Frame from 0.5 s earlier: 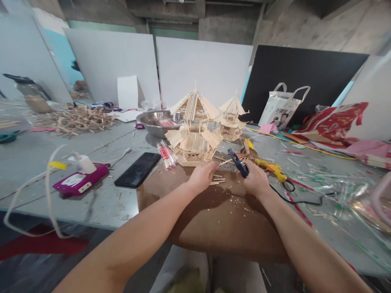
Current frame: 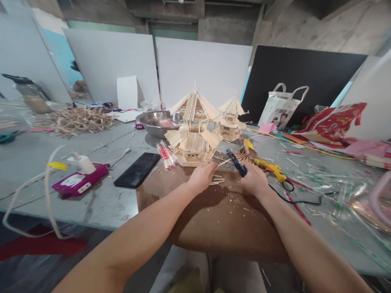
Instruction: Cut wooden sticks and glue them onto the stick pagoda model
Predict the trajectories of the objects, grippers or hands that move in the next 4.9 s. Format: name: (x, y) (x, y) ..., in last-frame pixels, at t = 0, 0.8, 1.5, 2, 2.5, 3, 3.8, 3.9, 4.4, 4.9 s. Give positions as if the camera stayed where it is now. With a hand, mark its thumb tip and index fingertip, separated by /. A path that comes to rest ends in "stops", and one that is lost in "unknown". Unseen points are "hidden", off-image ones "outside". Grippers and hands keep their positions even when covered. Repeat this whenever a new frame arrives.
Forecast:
thin wooden stick: (222, 163) (205, 152) (197, 126) (201, 122) (201, 121) (200, 123) (199, 119) stops
blue-handled cutters: (240, 167) (239, 167) (235, 171) (236, 172) (235, 173) (234, 174) stops
left hand: (217, 169)/(218, 169) (208, 153)/(208, 158) (196, 124)/(196, 127) (197, 119)/(198, 122) (197, 119)/(197, 121) (197, 123)/(197, 125) (198, 120)/(198, 121) stops
right hand: (237, 172)/(239, 169) (240, 173)/(242, 166) (236, 177)/(237, 169) (236, 178)/(237, 168) (237, 179)/(236, 168) (236, 179)/(236, 171) (236, 180)/(236, 170) (236, 180)/(236, 170) (236, 180)/(236, 170) (229, 182)/(235, 171)

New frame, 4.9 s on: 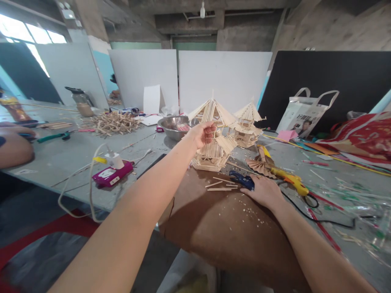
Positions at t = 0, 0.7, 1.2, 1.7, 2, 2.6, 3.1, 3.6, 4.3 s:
thin wooden stick: (216, 122) (216, 122) (216, 123) (216, 123) (216, 122) (222, 153) (234, 170) stops
blue-handled cutters: (247, 182) (247, 183) (246, 184) (246, 184) (246, 184) (254, 173) stops
left hand: (213, 123)/(215, 124) (214, 123)/(216, 124) (214, 123)/(214, 126) (213, 123)/(214, 127) (214, 123)/(213, 127) (225, 155)/(224, 161) (228, 174)/(228, 176) stops
right hand: (242, 188)/(250, 177) (242, 188)/(250, 177) (240, 189)/(248, 179) (240, 189)/(248, 179) (240, 190)/(249, 179) (254, 181)/(253, 169) (254, 180)/(255, 167) (252, 180)/(254, 167) (251, 180)/(254, 170)

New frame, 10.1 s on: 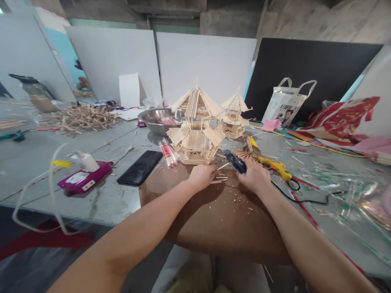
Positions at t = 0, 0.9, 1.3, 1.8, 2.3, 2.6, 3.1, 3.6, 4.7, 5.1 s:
blue-handled cutters: (239, 165) (238, 169) (238, 170) (238, 170) (238, 170) (244, 164) (247, 168) (245, 165) (241, 169) (241, 170)
right hand: (238, 172)/(242, 165) (232, 174)/(237, 165) (232, 175)/(237, 166) (233, 176)/(236, 166) (233, 175)/(236, 166) (242, 170)/(245, 155) (254, 168)/(247, 158) (247, 171)/(244, 153) (239, 175)/(236, 159) (239, 175)/(236, 160)

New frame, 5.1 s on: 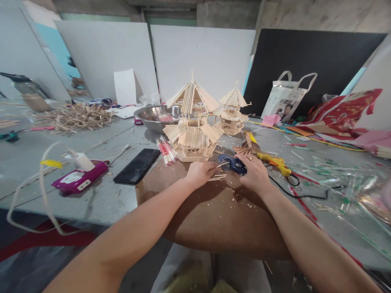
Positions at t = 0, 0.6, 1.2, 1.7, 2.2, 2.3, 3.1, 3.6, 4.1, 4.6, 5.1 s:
thin wooden stick: (222, 164) (221, 165) (219, 166) (218, 167) (219, 167) (219, 167) (219, 167) (219, 166) (221, 164) (219, 154) (220, 153)
blue-handled cutters: (239, 166) (239, 167) (238, 167) (237, 167) (238, 167) (238, 167) (238, 167) (238, 166) (237, 163) (240, 166) (245, 174)
yellow hot glue gun: (275, 161) (275, 161) (275, 161) (275, 161) (275, 161) (275, 161) (275, 161) (275, 161) (275, 161) (275, 161) (267, 157)
right hand: (237, 171)/(234, 157) (236, 172)/(234, 158) (236, 173)/(233, 161) (235, 172)/(234, 161) (236, 172)/(235, 161) (236, 172)/(235, 160) (235, 172)/(234, 161) (234, 172)/(235, 163) (236, 170)/(239, 164) (232, 170)/(241, 160) (268, 154)/(271, 159)

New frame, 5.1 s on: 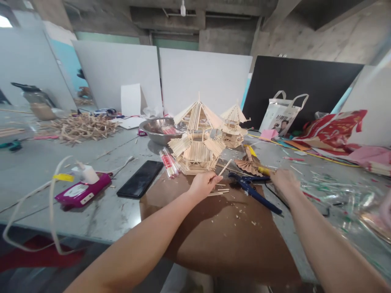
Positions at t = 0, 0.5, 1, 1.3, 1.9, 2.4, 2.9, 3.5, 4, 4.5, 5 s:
thin wooden stick: (225, 168) (223, 164) (215, 162) (217, 159) (212, 162) stops
yellow hot glue gun: (271, 173) (271, 173) (272, 165) (270, 157) (236, 117) (221, 114) stops
left hand: (221, 177)/(215, 187) (218, 174)/(218, 182) (215, 170)/(214, 179) (215, 171)/(214, 181) (210, 168)/(213, 177) (211, 170)/(214, 179) stops
right hand: (270, 168)/(273, 173) (270, 167)/(277, 171) (268, 168)/(278, 170) (266, 161)/(273, 162) (234, 127)/(236, 129) (217, 124)/(219, 124) stops

